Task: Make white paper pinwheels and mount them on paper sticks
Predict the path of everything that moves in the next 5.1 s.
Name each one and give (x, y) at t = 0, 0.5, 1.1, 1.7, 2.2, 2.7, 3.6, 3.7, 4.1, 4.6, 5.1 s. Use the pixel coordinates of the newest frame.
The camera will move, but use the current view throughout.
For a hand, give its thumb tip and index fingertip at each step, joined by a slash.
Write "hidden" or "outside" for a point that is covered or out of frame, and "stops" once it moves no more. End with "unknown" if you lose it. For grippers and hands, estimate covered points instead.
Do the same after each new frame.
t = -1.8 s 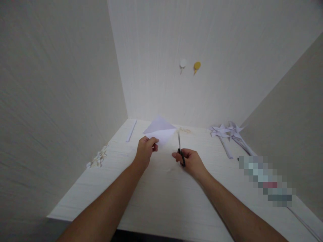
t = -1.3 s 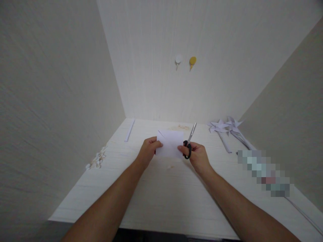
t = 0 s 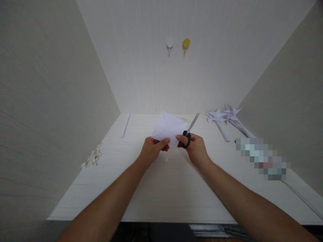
white paper square: (169, 128) (155, 125) (149, 122) (150, 123) (151, 123) (151, 122) (153, 123) (153, 123) (155, 125) stops
black-handled scissors: (189, 130) (178, 136) (169, 147) stops
left hand: (171, 139)/(169, 145) (160, 133)/(158, 144) (153, 131)/(151, 142) (154, 131)/(152, 143) (155, 131)/(153, 144) (155, 131)/(153, 143) (157, 132)/(154, 145) (157, 133)/(154, 145) (158, 133)/(155, 146) stops
right hand: (176, 136)/(179, 142) (167, 143)/(171, 146) (163, 156)/(171, 160) (162, 155)/(171, 160) (162, 155)/(171, 160) (160, 156)/(172, 160) (160, 155)/(173, 159) stops

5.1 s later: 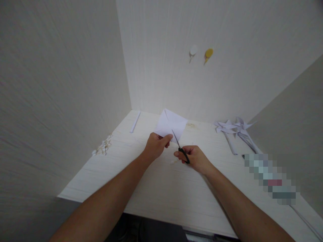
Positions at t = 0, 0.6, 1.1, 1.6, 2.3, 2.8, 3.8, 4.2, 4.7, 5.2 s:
white paper square: (172, 126) (170, 125) (163, 120) (170, 127) (183, 134) (182, 135) (168, 121) stops
black-handled scissors: (179, 147) (179, 147) (178, 151) (204, 134) (204, 135) (203, 135) (179, 149) stops
left hand: (173, 135)/(167, 147) (173, 135)/(167, 146) (165, 130)/(164, 135) (166, 136)/(167, 134) (178, 142)/(176, 146) (178, 145)/(174, 152) (167, 129)/(166, 140) stops
right hand: (171, 153)/(183, 160) (171, 154)/(183, 160) (170, 159)/(181, 163) (188, 137)/(191, 137) (190, 138)/(191, 142) (189, 138)/(191, 143) (170, 155)/(179, 162) stops

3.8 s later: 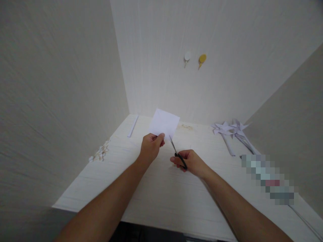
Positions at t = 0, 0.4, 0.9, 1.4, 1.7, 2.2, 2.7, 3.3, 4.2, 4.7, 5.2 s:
white paper square: (165, 124) (165, 125) (165, 125) (165, 125) (166, 124) (165, 125) (165, 125) (166, 126) (168, 128) stops
left hand: (164, 133)/(163, 144) (165, 134)/(164, 144) (165, 134)/(165, 144) (165, 134)/(165, 143) (165, 134)/(165, 144) (165, 134)/(165, 144) (165, 134)/(165, 144) (166, 135)/(165, 144) (167, 137)/(167, 146) stops

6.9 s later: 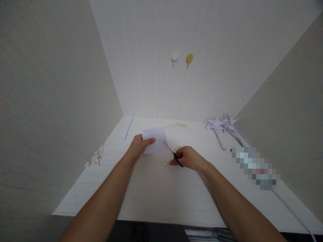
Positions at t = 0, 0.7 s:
right hand: (169, 164)/(178, 164) (176, 157)/(176, 153)

